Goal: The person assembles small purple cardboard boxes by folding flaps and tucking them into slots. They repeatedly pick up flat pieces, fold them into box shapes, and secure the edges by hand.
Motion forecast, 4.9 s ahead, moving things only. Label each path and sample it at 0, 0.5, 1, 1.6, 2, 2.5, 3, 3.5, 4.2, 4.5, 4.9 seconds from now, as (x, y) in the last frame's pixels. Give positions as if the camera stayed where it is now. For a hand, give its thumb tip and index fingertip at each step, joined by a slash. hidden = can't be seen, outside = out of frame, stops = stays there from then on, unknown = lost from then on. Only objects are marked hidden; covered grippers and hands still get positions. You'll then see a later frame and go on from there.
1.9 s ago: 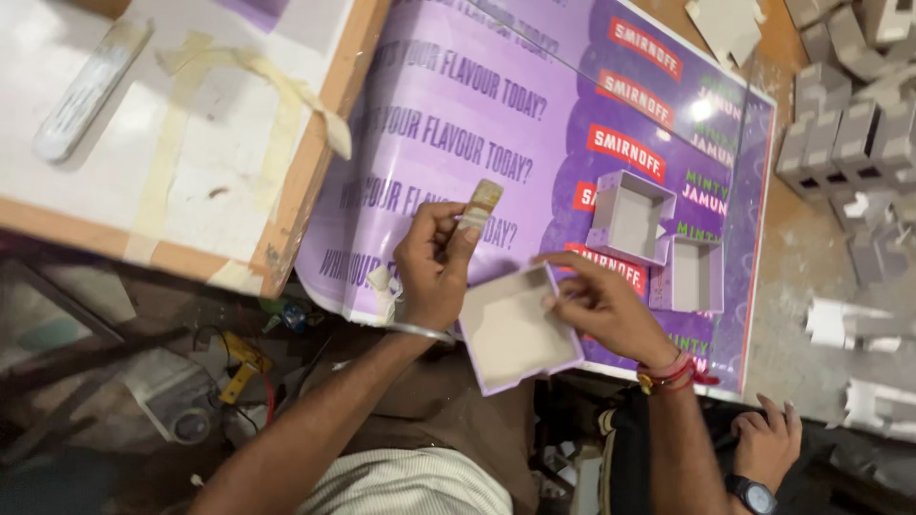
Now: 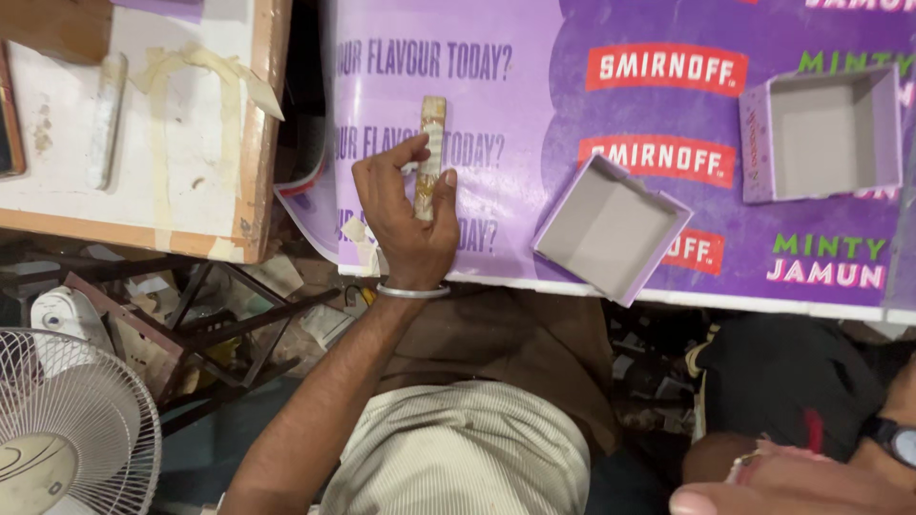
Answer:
small purple cardboard box: (611, 229) (611, 229) (611, 229) (611, 229) (611, 229) (577, 242) (583, 241) (587, 239) (587, 242) (588, 243) (603, 244)
left hand: (451, 173)/(424, 141) (449, 176)/(424, 142) (453, 172)/(428, 140) (451, 183)/(426, 157) (493, 216)/(489, 197) (490, 228)/(479, 188) (501, 257)/(499, 178) (508, 250)/(505, 174) (524, 240)/(533, 151) (525, 227)/(535, 137) (507, 253)/(492, 177)

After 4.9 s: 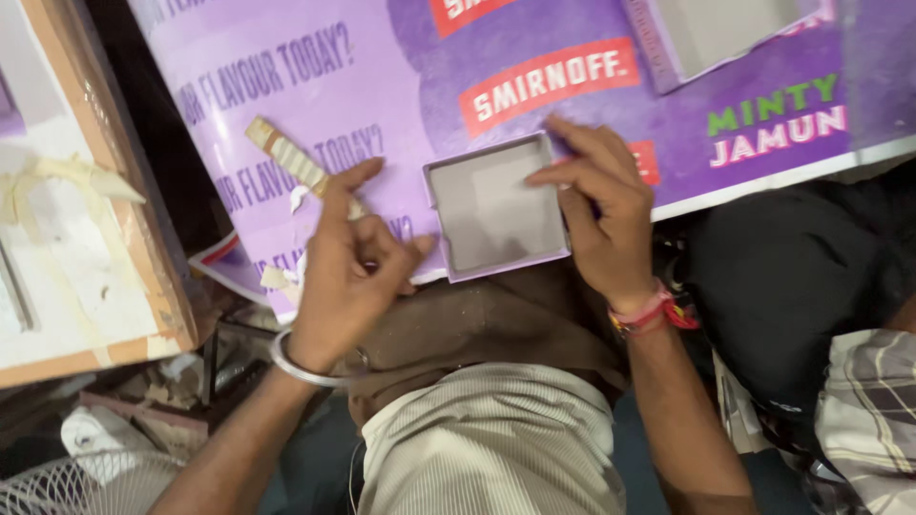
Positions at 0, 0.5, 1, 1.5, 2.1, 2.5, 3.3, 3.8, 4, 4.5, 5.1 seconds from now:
flat taped folding stick: (301, 167) (301, 167) (301, 167) (301, 167) (301, 167) (301, 167) (332, 177) (339, 184) (339, 180) hidden hidden
small purple cardboard box: (498, 205) (477, 207) (471, 203) (458, 198) (445, 195) (440, 200) (467, 195) (402, 109) (385, 145) (369, 108) hidden
left hand: (423, 241)/(379, 165) (442, 255)/(407, 165) (449, 236)/(378, 151) (423, 199)/(392, 105) (445, 171)/(420, 82) (394, 184)/(342, 119) (338, 204)/(321, 171) (334, 209)/(324, 165) (337, 201)/(325, 165) (411, 192)/(417, 171) (399, 124)/(392, 125)
right hand: (557, 181)/(535, 176) (469, 274)/(474, 273) (464, 275)/(481, 275) (457, 271)/(482, 277) (470, 257)/(486, 263) (486, 248)/(509, 260) (551, 170)/(565, 130) (478, 128)/(481, 100) (434, 163)/(451, 114) (420, 133)/(380, 109) (409, 154)/(341, 102)

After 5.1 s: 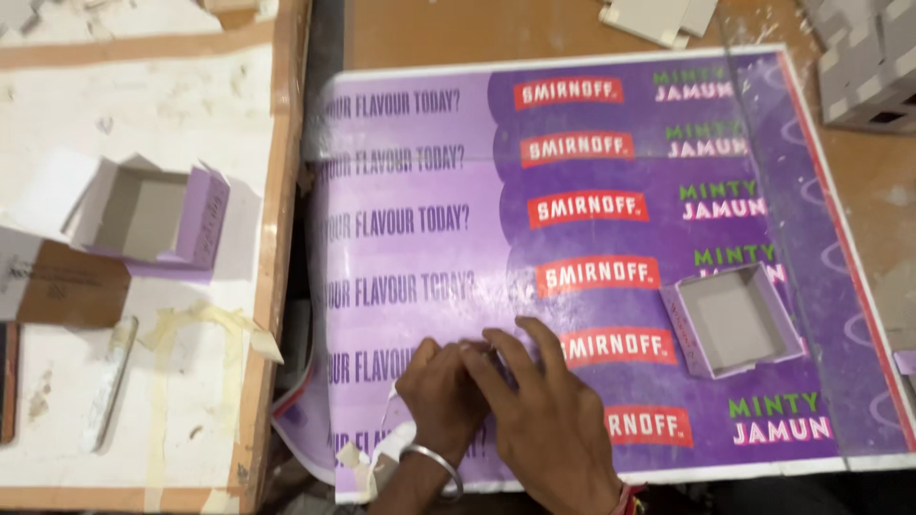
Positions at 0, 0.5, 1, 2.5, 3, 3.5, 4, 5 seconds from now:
small purple cardboard box: hidden hidden hidden hidden hidden (575, 385) (596, 421) (582, 409)
left hand: (488, 354)/(487, 357) (480, 369)/(474, 373) (478, 367)/(472, 369) (507, 442)/(505, 445) (514, 446)/(514, 446) (519, 419)/(526, 402) (575, 476)/(580, 460) (515, 436)/(516, 433)
right hand: (510, 392)/(474, 347) (489, 374)/(472, 338) (483, 365)/(473, 333) (506, 384)/(473, 359) (510, 393)/(469, 373) (579, 450)/(569, 437) (579, 470)/(572, 485) (556, 449)/(547, 467)

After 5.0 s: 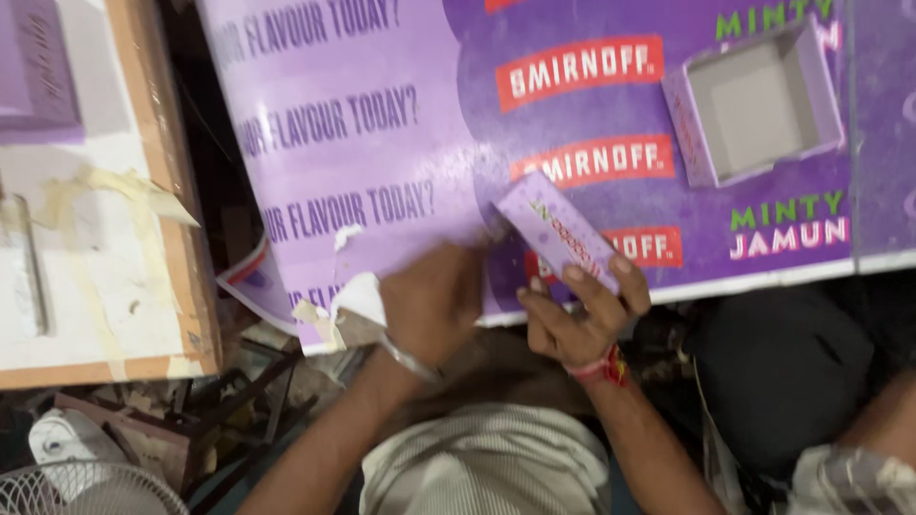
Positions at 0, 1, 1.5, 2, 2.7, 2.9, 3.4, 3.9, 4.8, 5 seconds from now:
flat taped folding stick: (490, 236) (358, 182) (379, 182) (408, 171) stops
small purple cardboard box: (561, 236) (514, 370) hidden hidden hidden hidden hidden hidden hidden hidden
small purple cardboard box: (753, 104) (753, 104) (753, 104) (525, 284) (511, 292) stops
left hand: (483, 272)/(484, 269) (366, 208)/(347, 192) (378, 202)/(361, 186) (445, 246)/(443, 211) (477, 258)/(493, 232) (474, 259)/(491, 232) (480, 262)/(492, 228) (479, 262)/(490, 227) stops
right hand: (531, 281)/(521, 299) (532, 311)/(523, 284) (531, 201)/(579, 126) (559, 296)/(592, 274) (553, 265)/(548, 232) (545, 274)/(543, 237) (537, 271)/(548, 233) (562, 281)/(555, 242) (563, 306)/(571, 290) (557, 296)/(576, 301)

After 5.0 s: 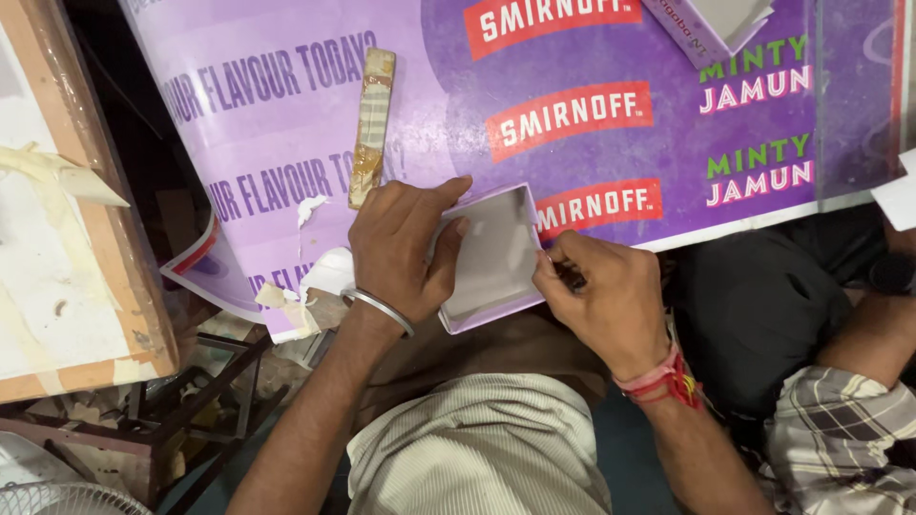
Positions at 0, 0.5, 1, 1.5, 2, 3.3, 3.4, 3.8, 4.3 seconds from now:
small purple cardboard box: (490, 259) (487, 260) (497, 255) (513, 262) (534, 267) (510, 256) stops
left hand: (459, 221)/(464, 179) (462, 221)/(464, 179) (458, 215)/(457, 179) (484, 227)/(484, 197) (493, 232)/(492, 204) (475, 216)/(472, 198) stops
right hand: (538, 255)/(557, 259) (537, 252)/(555, 263) (620, 164)/(589, 198) (571, 151)/(596, 183) (589, 214)/(609, 250) (514, 213)/(549, 219) (518, 215)/(552, 222) (516, 195)/(539, 205) (517, 195)/(535, 204)

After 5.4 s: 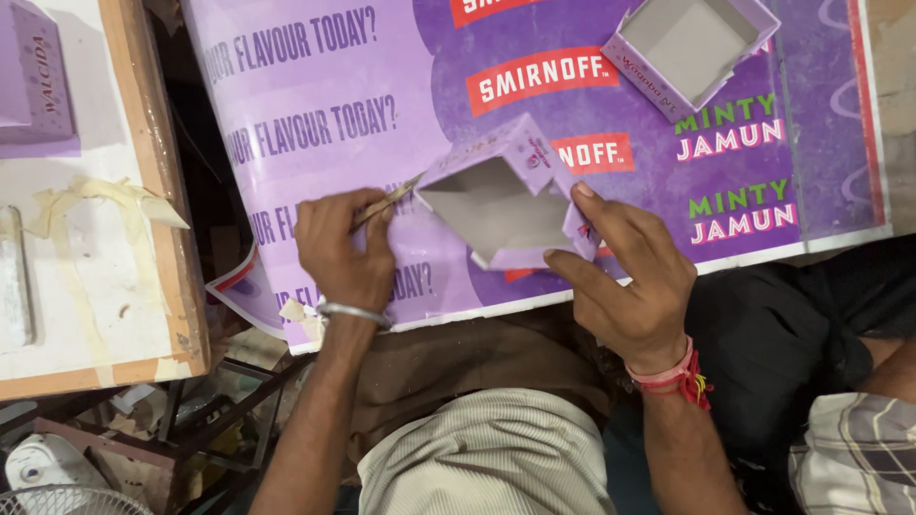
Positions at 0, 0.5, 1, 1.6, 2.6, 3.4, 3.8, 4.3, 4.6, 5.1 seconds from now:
flat taped folding stick: (384, 203) (436, 235) (427, 233) (510, 241) (486, 232) (495, 241) (530, 287) (516, 183) (499, 183) (531, 214)
small purple cardboard box: (504, 196) (484, 212) (496, 217) (559, 259) (553, 243) (553, 240) (571, 234) (561, 217) (552, 212) (565, 204)
left hand: (392, 203)/(380, 194) (435, 244)/(435, 222) (437, 242)/(428, 213) (473, 271)/(492, 236) (466, 274)/(494, 234) (495, 304)/(496, 262) (513, 306)/(523, 269) (510, 223)/(529, 193) (493, 210)/(505, 188) (495, 239)/(511, 215)
right hand: (570, 257)/(554, 253) (510, 265)/(521, 237) (539, 226)/(544, 190) (524, 297)/(602, 234) (550, 259)/(578, 236) (553, 241)/(583, 232) (560, 232)/(606, 219) (549, 224)/(600, 206) (537, 215)/(593, 194) (560, 267)/(610, 222)

